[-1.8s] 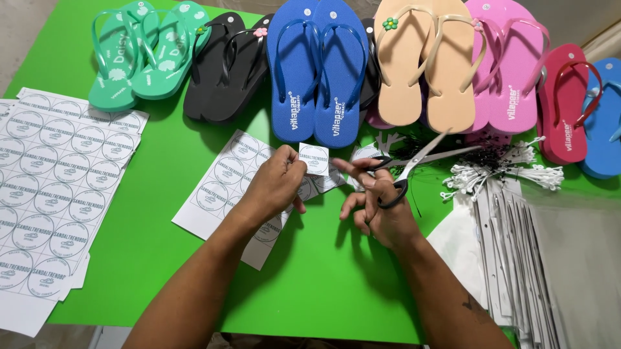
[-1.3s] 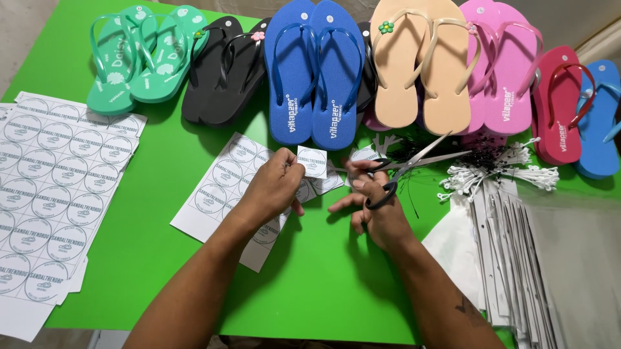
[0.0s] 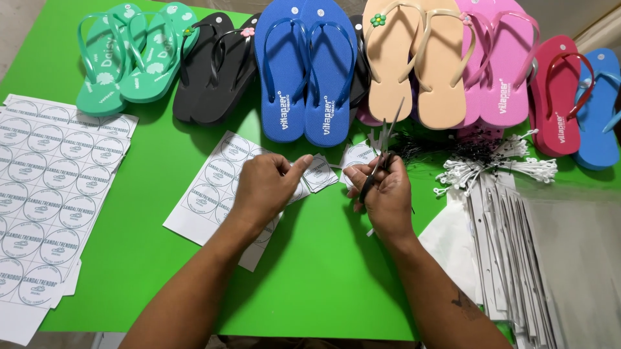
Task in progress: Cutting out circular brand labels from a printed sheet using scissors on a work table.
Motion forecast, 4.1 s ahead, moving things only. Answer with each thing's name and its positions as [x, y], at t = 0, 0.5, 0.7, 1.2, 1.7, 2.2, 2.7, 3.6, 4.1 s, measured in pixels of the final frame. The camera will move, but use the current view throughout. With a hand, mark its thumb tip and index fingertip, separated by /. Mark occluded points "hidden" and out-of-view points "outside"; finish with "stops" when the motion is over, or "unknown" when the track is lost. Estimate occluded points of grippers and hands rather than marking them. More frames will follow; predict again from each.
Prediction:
black-handled scissors: [382, 155] [375, 150] [376, 150] [373, 152] [394, 157] [386, 152] [388, 154] [382, 153] [345, 183]
small square brand label: [297, 189] [287, 185] [286, 187] [315, 175] [339, 162] [338, 170] [334, 175] [334, 174] [302, 145]
left hand: [303, 160]/[294, 183] [288, 203]/[272, 179] [287, 203]/[272, 180] [311, 184]/[305, 180] [290, 137]/[317, 162] [332, 182]/[327, 185] [337, 182]/[333, 183] [338, 177]/[330, 181] [311, 144]/[309, 146]
right hand: [348, 167]/[371, 164] [349, 168]/[374, 164] [351, 168]/[375, 164] [344, 173]/[364, 165] [359, 167]/[380, 162] [355, 168]/[375, 164] [355, 169]/[378, 163] [351, 172]/[373, 164] [333, 198]/[320, 214]

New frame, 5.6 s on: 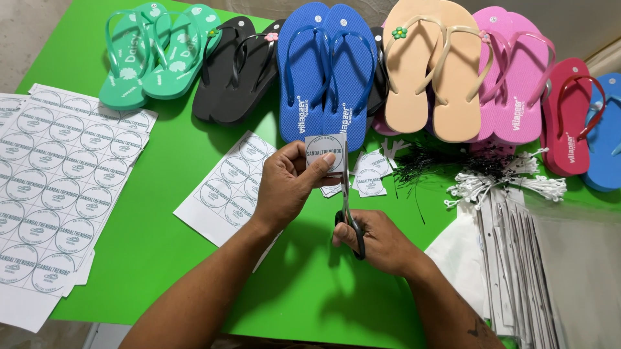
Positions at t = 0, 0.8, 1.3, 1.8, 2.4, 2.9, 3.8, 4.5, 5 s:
left hand: [333, 155]/[325, 163] [333, 153]/[326, 161] [330, 152]/[324, 160] [330, 152]/[323, 160] [327, 151]/[322, 156] [325, 145]/[321, 154] [330, 146]/[325, 157] [330, 146]/[325, 157] [334, 150]/[327, 160]

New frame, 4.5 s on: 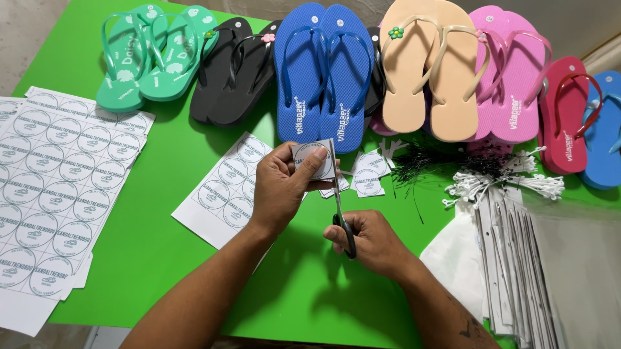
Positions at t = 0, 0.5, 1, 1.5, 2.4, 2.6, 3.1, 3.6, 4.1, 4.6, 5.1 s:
black-handled scissors: [338, 198] [339, 197] [344, 195] [411, 176] [420, 173] [426, 177] [421, 181] [412, 185] [350, 196] stops
small square brand label: [312, 160] [315, 162] [322, 165] [327, 166] [350, 181] [350, 179] [345, 179] [341, 173] [323, 160] stops
left hand: [327, 147]/[322, 158] [331, 151]/[324, 161] [333, 155]/[330, 162] [334, 170]/[333, 165] [346, 182]/[340, 184] [345, 180]/[340, 181] [343, 174]/[338, 174] [344, 173]/[337, 179] [327, 158]/[320, 166] stops
right hand: [324, 226]/[338, 248] [324, 225]/[337, 247] [323, 214]/[334, 241] [371, 177]/[359, 187] [373, 177]/[391, 174] [370, 179]/[391, 173] [361, 184]/[385, 174] [351, 191]/[369, 182] [339, 218]/[330, 231] [330, 219]/[329, 239] [328, 220]/[331, 243]

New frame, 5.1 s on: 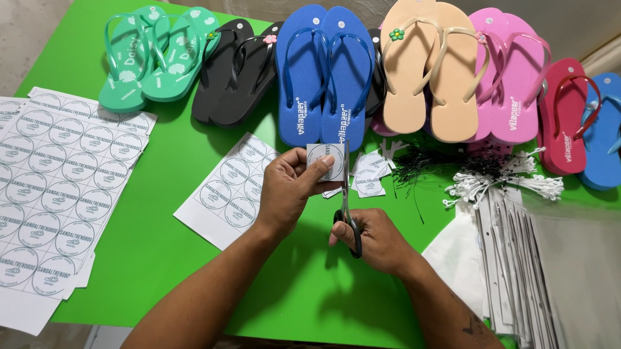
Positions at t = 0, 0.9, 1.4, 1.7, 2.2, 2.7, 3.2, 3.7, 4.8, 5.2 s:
black-handled scissors: [346, 196] [424, 176] [421, 170] [430, 169] [429, 168] [424, 168] [426, 167] [426, 167] [446, 167] [447, 166]
small square brand label: [325, 162] [365, 183] [345, 177] [331, 169] [337, 177] [336, 178] stops
printed sheet of nine labels: [239, 197] [239, 197] [239, 197] [239, 197] [239, 197] [239, 197] [239, 197] [237, 211] [340, 154] [344, 151]
left hand: [332, 156]/[325, 166] [356, 192]/[354, 192] [338, 173]/[332, 173] [323, 173]/[320, 173] [332, 180]/[322, 190] [330, 172]/[316, 188] [272, 174]/[230, 150] [250, 193]/[213, 158] [279, 115]/[302, 131] [334, 162]/[326, 156]
right hand: [329, 219]/[332, 242] [370, 183]/[374, 183] [370, 175]/[372, 181] [381, 170]/[381, 175] [379, 171]/[381, 175] [373, 173]/[377, 177] [372, 173]/[374, 177] [372, 174]/[374, 178] [400, 165]/[424, 167] [401, 164]/[427, 167]

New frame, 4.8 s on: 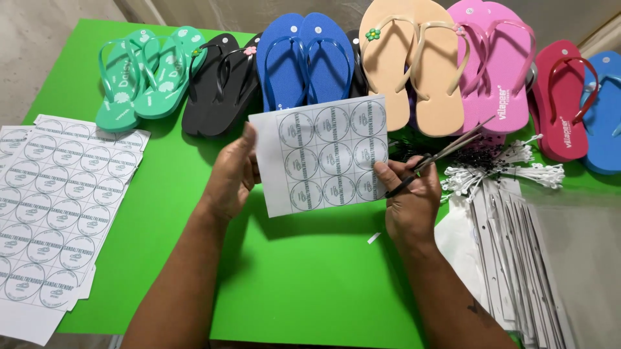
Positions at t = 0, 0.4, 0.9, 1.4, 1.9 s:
black-handled scissors: [429, 162] [429, 161] [427, 158] [423, 159] [352, 185]
printed sheet of nine labels: [320, 156] [325, 153] [322, 147] [310, 136] [259, 94]
left hand: [253, 123]/[281, 137] [314, 165]/[307, 159] [307, 159]/[300, 156] [305, 156]/[294, 148] [258, 125]/[243, 115]
right hand: [383, 163]/[407, 163] [383, 163]/[410, 163] [380, 163]/[407, 163] [382, 162]/[400, 162] [340, 202]/[343, 224]

